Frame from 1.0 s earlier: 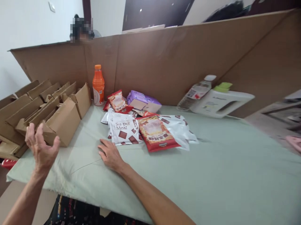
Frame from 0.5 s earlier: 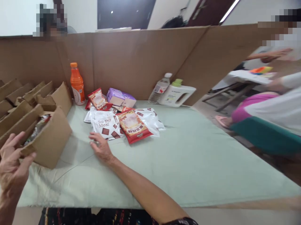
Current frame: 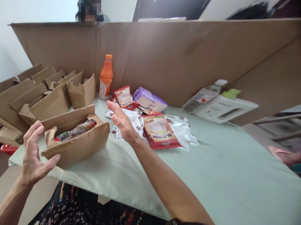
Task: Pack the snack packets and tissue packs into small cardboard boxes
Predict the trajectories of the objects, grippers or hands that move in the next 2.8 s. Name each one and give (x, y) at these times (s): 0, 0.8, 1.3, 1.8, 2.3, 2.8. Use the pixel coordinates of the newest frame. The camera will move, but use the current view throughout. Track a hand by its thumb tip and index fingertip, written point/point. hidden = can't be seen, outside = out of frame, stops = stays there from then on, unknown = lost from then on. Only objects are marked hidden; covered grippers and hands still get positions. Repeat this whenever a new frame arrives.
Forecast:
small cardboard box: (77, 139) (77, 144) (73, 142) (183, 181) (282, 141) (281, 123)
left hand: (59, 149)/(43, 126) (55, 149)/(54, 134) unknown
right hand: (110, 117)/(104, 104) (90, 137)/(86, 127) (92, 153)/(87, 130) (221, 224)/(217, 183) outside (293, 135)/outside

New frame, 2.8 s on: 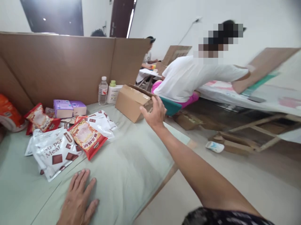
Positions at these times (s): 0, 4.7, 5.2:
small cardboard box: (134, 103) (132, 111) (132, 111)
right hand: (139, 108)/(149, 98) outside (62, 159)/(58, 149)

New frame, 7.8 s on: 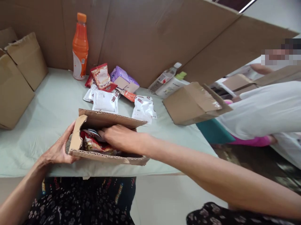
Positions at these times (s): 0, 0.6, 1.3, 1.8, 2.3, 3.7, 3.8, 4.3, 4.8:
small cardboard box: (108, 140) (112, 136) (141, 136) (130, 133) (160, 136) (250, 133) stops
small cardboard box: (13, 92) (13, 92) (13, 92) (13, 92) (13, 92) (13, 92) (13, 92) outside (47, 113)
white Super Meal packet: (94, 134) (102, 134) hidden hidden hidden hidden hidden hidden hidden
left hand: (81, 156)/(76, 119) (79, 157)/(78, 120) (80, 140)/(77, 120) (76, 142)/(86, 128) unknown
right hand: (107, 139)/(105, 141) (121, 133)/(110, 131) (132, 155)/(129, 129) (120, 161)/(118, 133) (138, 160)/(136, 133) (194, 145)/(193, 140) (166, 144)/(162, 140) (125, 141)/(122, 134) (125, 139)/(121, 133)

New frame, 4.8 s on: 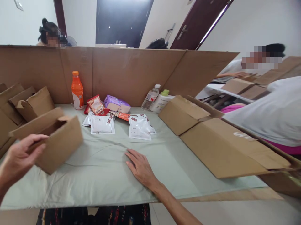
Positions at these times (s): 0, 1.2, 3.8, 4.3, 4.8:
small cardboard box: (53, 140) (105, 155) hidden (106, 154) (103, 160)
purple tissue pack: (112, 103) (112, 103) (147, 133) (151, 143) (101, 150)
left hand: (46, 144)/(47, 139) (72, 168)/(82, 168) unknown
right hand: (127, 161)/(123, 155) (128, 157)/(124, 156) (148, 123)/(151, 126) (149, 147)/(149, 133) (111, 161)/(105, 139)

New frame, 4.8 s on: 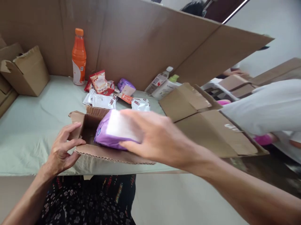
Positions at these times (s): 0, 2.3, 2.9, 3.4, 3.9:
small cardboard box: (106, 139) (141, 154) (116, 140) (109, 131) (113, 131)
purple tissue pack: (118, 130) (110, 140) stops
purple tissue pack: (126, 87) (137, 109) (147, 118) (120, 134) (125, 132)
left hand: (76, 145)/(85, 144) (88, 152)/(50, 61) (102, 150)/(98, 125) (91, 144)/(90, 140) unknown

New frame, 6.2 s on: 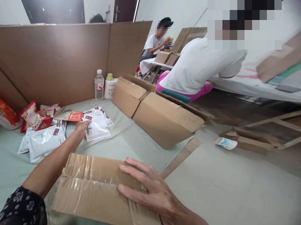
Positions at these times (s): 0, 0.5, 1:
small cardboard box: (103, 193) (106, 188) (115, 137)
bunch of white snack packets: (97, 124) (46, 148) (35, 159)
left hand: (89, 116)/(88, 118) (32, 140)/(31, 141) (28, 174)/(24, 164)
right hand: outside/(118, 189) (130, 222)/(116, 187) (124, 143)/(123, 132)

